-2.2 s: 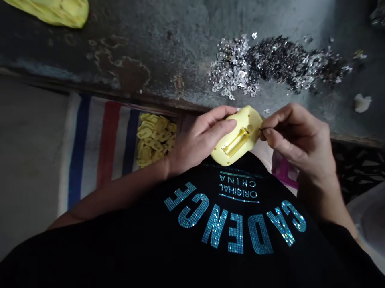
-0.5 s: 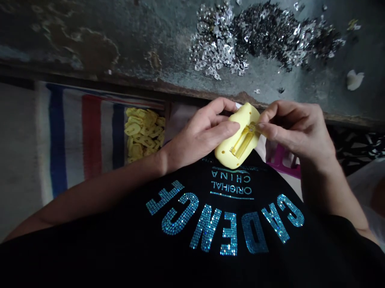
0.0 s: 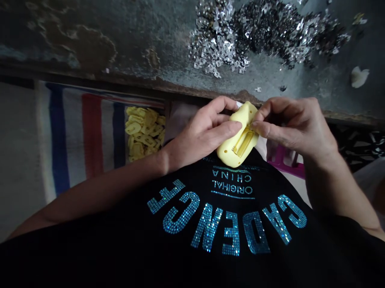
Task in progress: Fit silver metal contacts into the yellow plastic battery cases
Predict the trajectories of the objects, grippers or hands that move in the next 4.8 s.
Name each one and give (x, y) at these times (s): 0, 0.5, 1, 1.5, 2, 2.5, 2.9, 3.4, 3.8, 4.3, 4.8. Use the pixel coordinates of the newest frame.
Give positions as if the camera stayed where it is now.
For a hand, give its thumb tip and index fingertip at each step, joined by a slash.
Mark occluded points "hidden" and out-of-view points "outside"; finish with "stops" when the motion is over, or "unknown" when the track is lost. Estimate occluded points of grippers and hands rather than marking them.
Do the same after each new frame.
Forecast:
yellow plastic battery case: (239, 135) (238, 134) (249, 120) (255, 129) (242, 117) (229, 105) (231, 111) (232, 117) (234, 116) (235, 113) (241, 120)
small silver metal contact: (283, 88) (283, 88) (283, 88) (283, 88) (281, 94) (280, 90) (250, 111) (248, 117) (249, 115) (246, 109) (255, 116)
left hand: (247, 125)/(244, 114) (241, 120)/(241, 112) (255, 145)/(254, 103) (246, 149)/(250, 135) unknown

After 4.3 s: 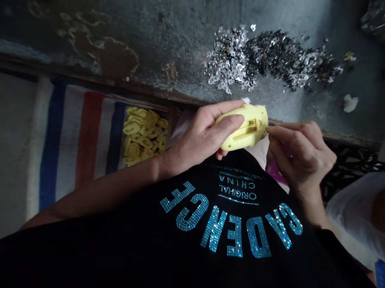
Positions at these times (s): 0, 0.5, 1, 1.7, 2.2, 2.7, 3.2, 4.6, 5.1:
yellow plastic battery case: (242, 127) (249, 135) (259, 126) (273, 93) (259, 110) (252, 125) (240, 123) (245, 121) (252, 122)
small silver metal contact: (253, 125) (261, 133) (316, 107) (300, 105) (262, 119) (261, 130) (265, 125) (268, 125) (264, 127)
left hand: (246, 115)/(248, 103) (256, 125)/(257, 109) (269, 116)/(260, 100) (277, 90)/(273, 74) (255, 130)/(272, 89) (252, 139)/(266, 104) (238, 118)/(239, 96) (244, 121)/(244, 93) (253, 138)/(265, 107)
right hand: (269, 138)/(259, 131) (268, 148)/(260, 141) (310, 115)/(311, 108) (295, 107)/(298, 105) (261, 122)/(266, 129) (254, 132)/(265, 139) (264, 131)/(260, 127) (267, 130)/(264, 129) (255, 129)/(259, 134)

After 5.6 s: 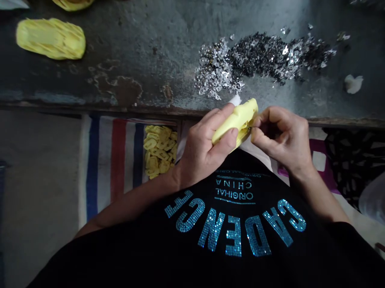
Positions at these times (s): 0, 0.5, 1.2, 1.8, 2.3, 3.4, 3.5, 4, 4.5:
yellow plastic battery case: (236, 123) (236, 126) (239, 129) (239, 128) (235, 142) (241, 140) (242, 139) (257, 144) (276, 153)
small silver metal contact: (251, 126) (248, 128) (250, 130) (251, 130) (254, 144) (253, 137) (252, 140) hidden hidden
left hand: (236, 133)/(244, 107) (236, 128)/(239, 104) (240, 131)/(244, 108) (245, 142)/(244, 105) (242, 166)/(244, 120) (240, 163)/(242, 118) (241, 165)/(243, 118) (259, 187)/(278, 134) (259, 201)/(278, 155)
right hand: (253, 130)/(258, 134) (246, 130)/(255, 133) (247, 130)/(260, 112) (252, 133)/(254, 137) (249, 143)/(262, 145) (253, 137)/(260, 138) (251, 139)/(257, 127) (254, 152)/(268, 115) (277, 162)/(295, 116)

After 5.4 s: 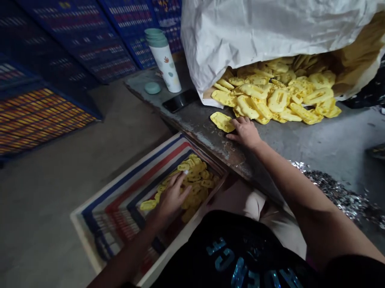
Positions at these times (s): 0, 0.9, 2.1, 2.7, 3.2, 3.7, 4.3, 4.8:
yellow plastic battery case: (223, 122) (324, 220) (332, 233) (329, 231) (325, 235) (322, 232) (327, 240) outside
small silver metal contact: hidden (345, 221) (339, 220) (330, 232) (325, 231) (325, 233) hidden hidden
left hand: (193, 185)/(189, 176) (286, 199)/(275, 193) (302, 214)/(287, 207) (309, 227)/(292, 217) (309, 235)/(292, 222) (305, 230)/(291, 219) (318, 264)/(306, 241) outside/(359, 272)
right hand: (230, 136)/(230, 126) (341, 224)/(339, 219) (343, 223)/(341, 223) (331, 237)/(332, 236) (326, 238)/(326, 235) (327, 243)/(325, 236) (323, 239)/(321, 224) (343, 270)/(360, 254)

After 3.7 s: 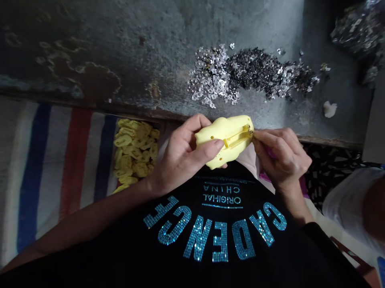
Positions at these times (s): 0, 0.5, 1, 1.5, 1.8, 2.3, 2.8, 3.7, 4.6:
yellow plastic battery case: (225, 140) (236, 143) (265, 175) (229, 127) (214, 155) (204, 135) (217, 147) (221, 153) (220, 151)
small silver metal contact: hidden hidden (250, 118) (247, 118) (246, 118) (245, 118) (229, 137) (225, 144) (226, 146)
left hand: (223, 144)/(213, 139) (239, 169)/(225, 156) (245, 215)/(277, 153) (215, 129)/(216, 122) (221, 148)/(217, 132) (194, 125)/(193, 126) (214, 139)/(217, 122) (219, 145)/(221, 127) (218, 144)/(220, 127)
right hand: (255, 140)/(249, 136) (248, 140)/(249, 124) (267, 156)/(281, 135) (244, 146)/(249, 131) (220, 160)/(225, 142) (251, 119)/(247, 118) (232, 143)/(235, 142) (217, 152)/(231, 142) (238, 152)/(224, 150)

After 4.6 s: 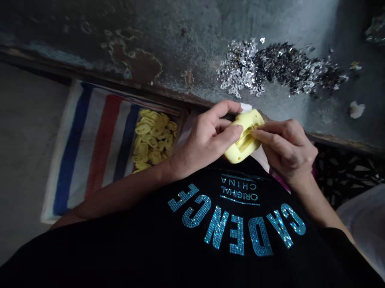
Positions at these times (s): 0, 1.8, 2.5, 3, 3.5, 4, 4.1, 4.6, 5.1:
yellow plastic battery case: (244, 136) hidden hidden (238, 124) (242, 128) (241, 131) (242, 130) (242, 127) (245, 127)
small silver metal contact: hidden (294, 97) (279, 100) (274, 105) (259, 130) (255, 133) (256, 131) (255, 128) (255, 125)
right hand: (259, 139)/(248, 135) (296, 101)/(292, 100) (282, 103)/(281, 106) (275, 109)/(272, 109) (262, 132)/(261, 133) (260, 138)/(254, 139) (259, 137)/(254, 138) (262, 137)/(253, 134) (265, 140)/(255, 129)

